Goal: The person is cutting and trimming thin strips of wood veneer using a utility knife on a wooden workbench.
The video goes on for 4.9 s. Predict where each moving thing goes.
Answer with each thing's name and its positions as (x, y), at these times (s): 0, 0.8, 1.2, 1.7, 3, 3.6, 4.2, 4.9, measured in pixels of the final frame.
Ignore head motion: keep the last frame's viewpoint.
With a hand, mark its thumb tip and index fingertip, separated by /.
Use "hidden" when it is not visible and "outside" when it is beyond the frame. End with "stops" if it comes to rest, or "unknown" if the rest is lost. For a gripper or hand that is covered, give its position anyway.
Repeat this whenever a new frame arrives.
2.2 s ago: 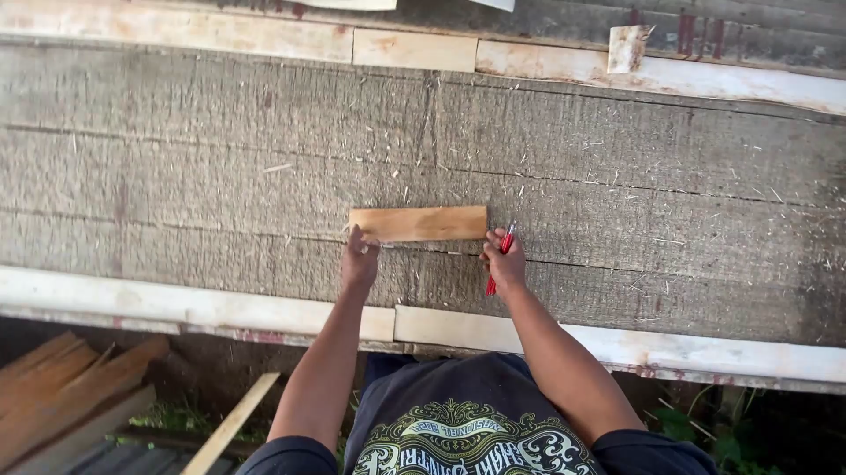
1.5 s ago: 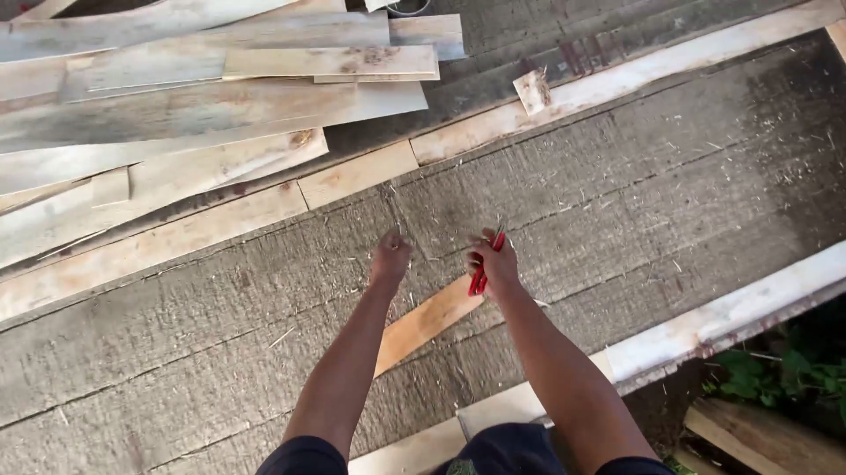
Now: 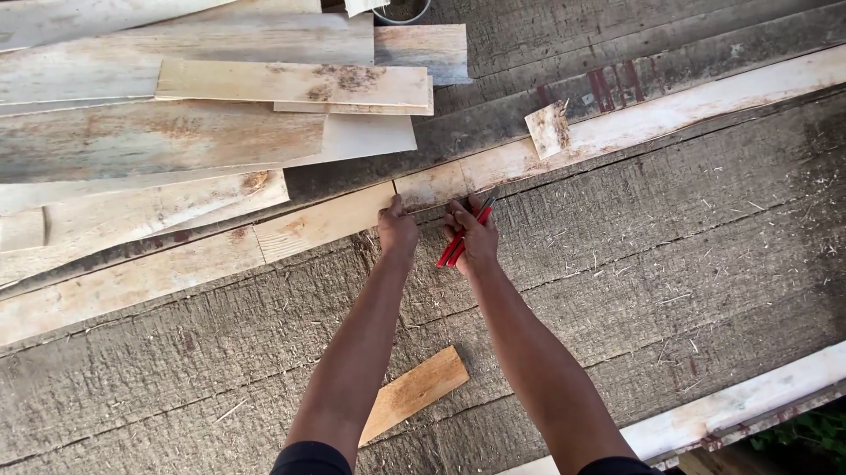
red utility knife: (467, 231) (465, 237) (469, 234) (471, 235) (478, 252) (569, 348) (705, 442) outside
left hand: (416, 226)/(403, 200) (416, 226)/(396, 201) (402, 212)/(397, 200) (411, 212)/(399, 202) (415, 212)/(395, 196) (507, 376)/(502, 352) (658, 470)/(635, 429) outside/(844, 378)
right hand: (455, 215)/(468, 197) (454, 218)/(471, 196) (462, 218)/(476, 200) (464, 216)/(477, 198) (471, 225)/(481, 215) (553, 328)/(554, 312) (697, 424)/(694, 400) outside

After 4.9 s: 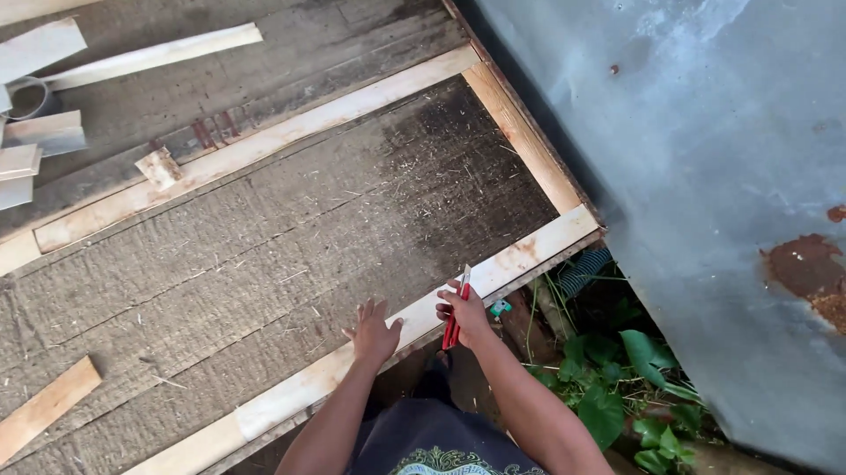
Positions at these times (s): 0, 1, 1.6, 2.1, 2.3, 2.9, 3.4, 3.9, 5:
red utility knife: (456, 310) (483, 184) (499, 94) (489, 80) (477, 83) (493, 73) (483, 51) (484, 48) (484, 59)
left hand: (401, 321)/(386, 303) (419, 159)/(406, 159) (442, 85)/(434, 99) (432, 89)/(431, 101) (431, 85)/(432, 96) (433, 85)/(429, 94) (440, 91)/(437, 100) (439, 101)/(438, 107) (440, 109)/(437, 114)
right hand: (443, 292)/(450, 283) (472, 169)/(476, 166) (489, 79)/(491, 79) (479, 67)/(479, 65) (467, 69)/(466, 69) (475, 67)/(484, 67) (480, 59)/(481, 49) (479, 54)/(478, 50) (480, 63)/(470, 60)

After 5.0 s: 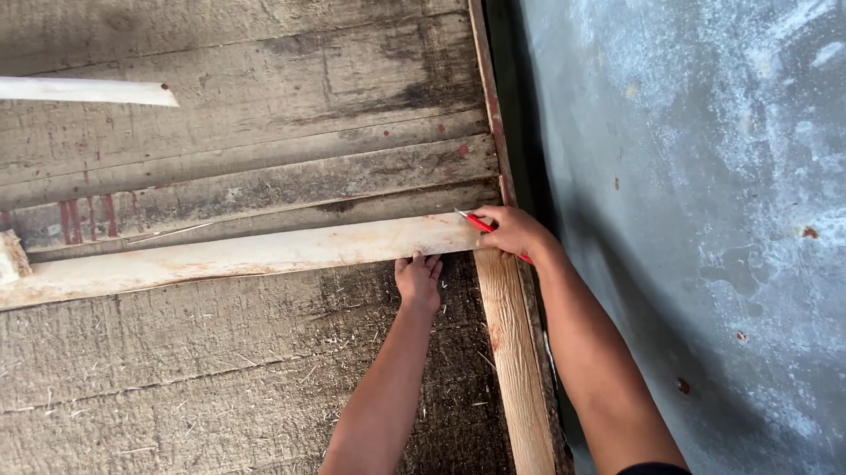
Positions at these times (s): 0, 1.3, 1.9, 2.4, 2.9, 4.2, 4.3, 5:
red utility knife: (490, 232) (445, 258) (460, 245) (461, 243) (464, 244) (336, 472) outside outside
long pale veneer strip: (172, 264) (174, 247) (173, 249) (173, 248) (175, 247) (181, 244) stops
left hand: (415, 255)/(414, 253) (378, 224)/(378, 232) (382, 228)/(392, 239) (381, 227)/(393, 239) (390, 225)/(399, 243) outside/(247, 456) outside outside
right hand: (478, 243)/(473, 219) (443, 261)/(434, 249) (461, 250)/(460, 216) (458, 249)/(461, 216) (459, 247)/(462, 216) outside/(321, 435) outside/(302, 456) outside

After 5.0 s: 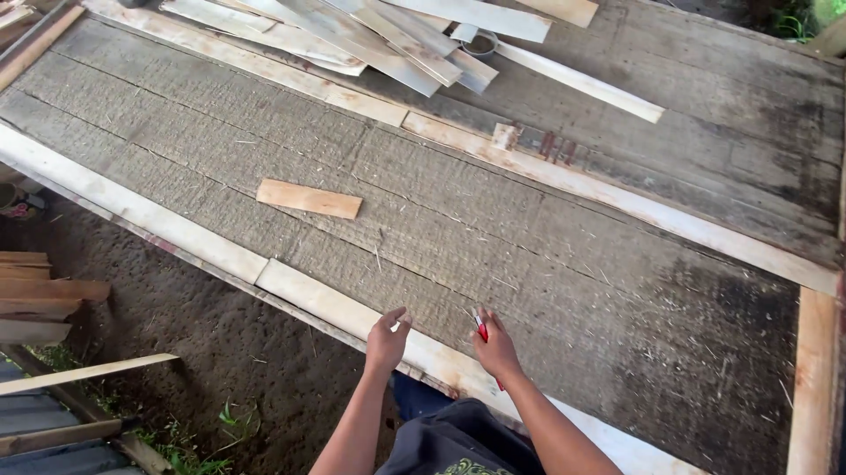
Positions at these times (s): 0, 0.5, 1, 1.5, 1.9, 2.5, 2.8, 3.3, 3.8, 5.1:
red utility knife: (486, 340) (439, 282) (403, 247) (364, 156) (383, 131) (390, 134) (384, 146) (337, 179) (351, 236) (391, 145)
short orange-brown veneer strip: (308, 199) (308, 199) (308, 199) (308, 199) (308, 199) (308, 199) (308, 199) (308, 199) (304, 196) (354, 107)
short pale veneer strip: (368, 106) (368, 106) (368, 106) (368, 106) (368, 106) (365, 107) (358, 117) (302, 152) stops
left hand: (409, 318)/(405, 310) (318, 239)/(314, 234) (327, 203)/(325, 201) (307, 114)/(308, 112) (323, 87)/(321, 84) (335, 101)/(330, 95) (324, 102)/(321, 102) (256, 142)/(257, 142) (247, 177)/(254, 180) (307, 91)/(313, 84)
right hand: (472, 333)/(479, 309) (430, 268)/(443, 255) (394, 230)/(409, 229) (358, 144)/(360, 152) (378, 116)/(390, 122) (390, 120)/(398, 122) (389, 130)/(393, 132) (337, 163)/(343, 167) (355, 218)/(364, 220) (391, 132)/(400, 133)

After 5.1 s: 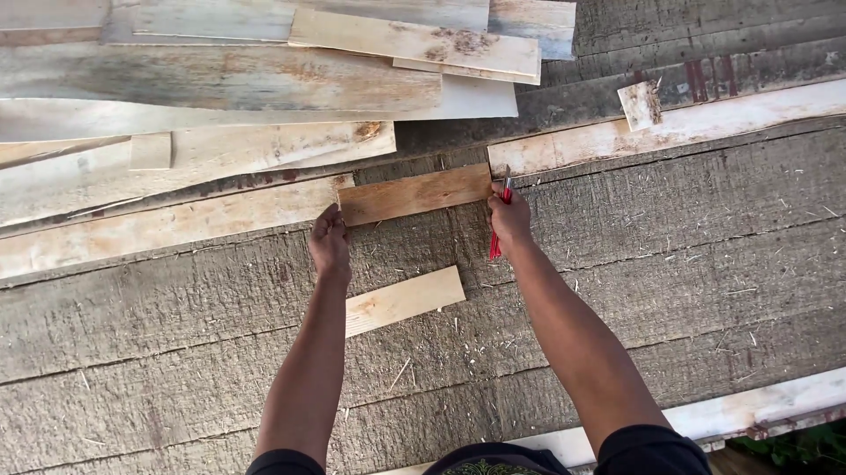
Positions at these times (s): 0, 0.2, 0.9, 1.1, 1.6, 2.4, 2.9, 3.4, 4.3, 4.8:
red utility knife: (501, 214) (502, 214) (499, 214) (499, 218) (507, 217) (377, 248) (378, 250) (378, 246) (376, 252) (375, 226)
short orange-brown veneer strip: (414, 194) (416, 186) (415, 176) (416, 176) (415, 176) (415, 175) (417, 173) (421, 174) (423, 175) (414, 173)
left hand: (341, 223)/(336, 205) (343, 221)/(336, 203) (355, 209)/(347, 191) (354, 211)/(345, 193) (350, 214)/(342, 194) (353, 195)/(339, 179) (355, 193)/(340, 177) (359, 193)/(347, 177) (360, 190)/(346, 178) (351, 191)/(340, 178)
right hand: (490, 197)/(494, 186) (492, 198)/(497, 184) (493, 197)/(494, 181) (496, 198)/(496, 182) (502, 194)/(505, 180) (366, 227)/(371, 230) (365, 227)/(372, 229) (364, 226)/(370, 227) (363, 231)/(368, 234) (365, 202)/(372, 207)

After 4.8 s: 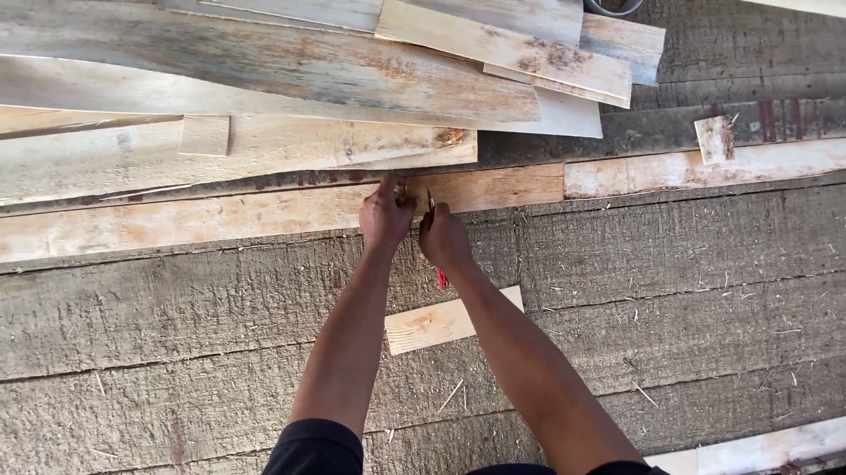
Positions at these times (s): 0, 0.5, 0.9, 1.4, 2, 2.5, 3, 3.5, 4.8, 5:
red utility knife: (436, 240) (434, 233) (433, 231) (435, 245) (438, 275) (479, 308) (586, 360) (586, 445) (613, 375) (614, 376)
short orange-brown veneer strip: (482, 189) (484, 187) (484, 188) (484, 189) (482, 190) (484, 205) (497, 362) (556, 438) (533, 369) (533, 368)
left hand: (414, 201)/(404, 187) (418, 197)/(408, 188) (415, 194)/(408, 189) (416, 200)/(409, 187) (412, 202)/(405, 187) (407, 210)/(404, 206) (434, 282)/(442, 274) (610, 363)/(581, 329) (561, 387)/(583, 355) (560, 388)/(580, 355)
right hand: (429, 214)/(433, 219) (420, 204)/(429, 207) (420, 204)/(427, 201) (425, 219)/(430, 222) (432, 245)/(434, 250) (468, 283)/(465, 290) (565, 359)/(586, 334) (568, 419)/(572, 420) (610, 387)/(609, 383) (611, 389)/(609, 383)

